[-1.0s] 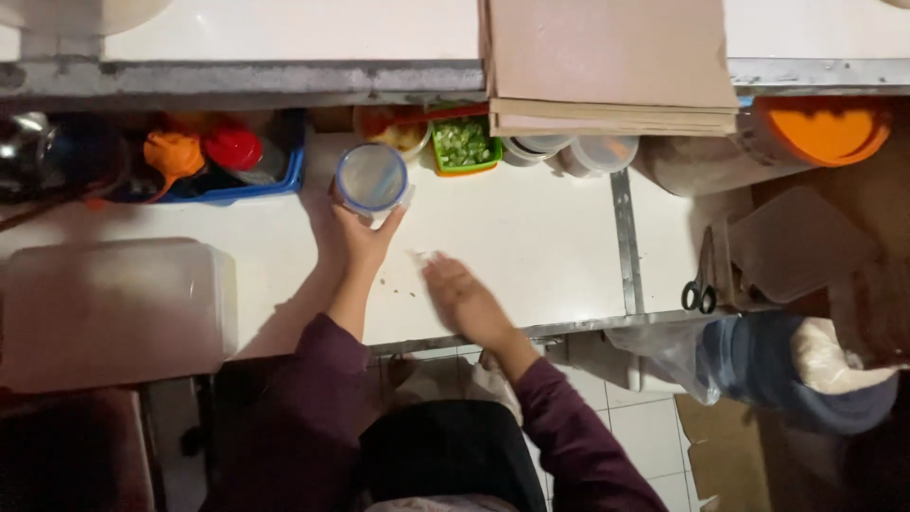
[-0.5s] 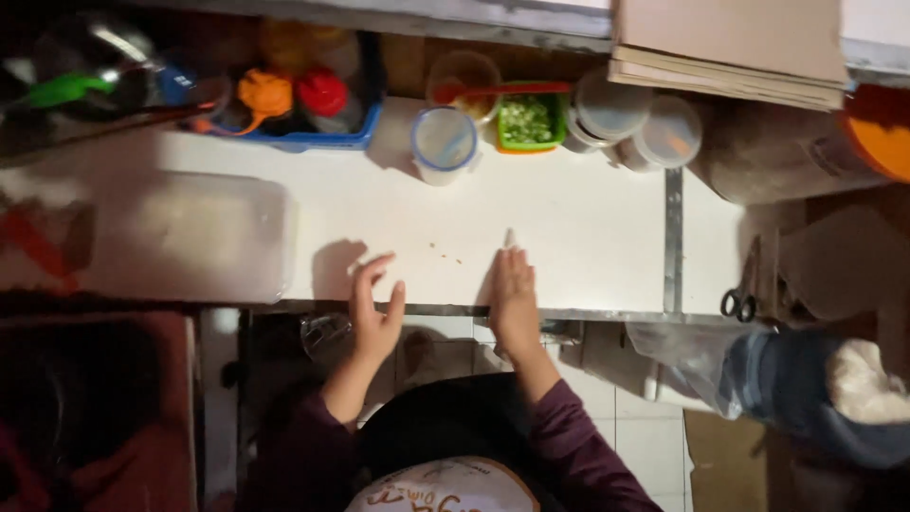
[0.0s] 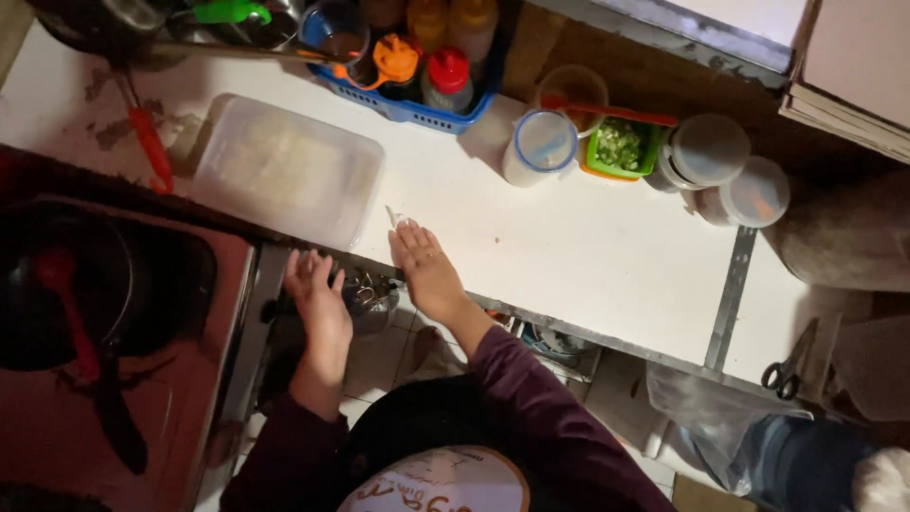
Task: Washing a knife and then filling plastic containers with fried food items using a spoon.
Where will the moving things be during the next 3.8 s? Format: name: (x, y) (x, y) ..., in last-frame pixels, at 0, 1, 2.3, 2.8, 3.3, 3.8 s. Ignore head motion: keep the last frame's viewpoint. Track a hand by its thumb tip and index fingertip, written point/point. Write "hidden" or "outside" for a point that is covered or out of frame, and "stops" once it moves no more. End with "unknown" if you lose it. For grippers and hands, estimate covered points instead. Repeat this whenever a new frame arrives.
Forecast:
translucent rectangular lidded container: (289, 171) (287, 184) (195, 376) (230, 371) (204, 382) (232, 324)
small white wiping tissue: (395, 220) (390, 220) (323, 137) (294, 140) (313, 175) (337, 219)
left hand: (317, 258)/(297, 253) (303, 227)/(307, 232) (248, 431)/(248, 405) (271, 427)/(262, 403) (249, 441)/(246, 411) (271, 376)/(260, 356)
right hand: (405, 268)/(392, 234) (413, 263)/(391, 243) (339, 172)/(319, 152) (326, 153)/(300, 143) (269, 121)/(252, 88) (358, 234)/(333, 223)

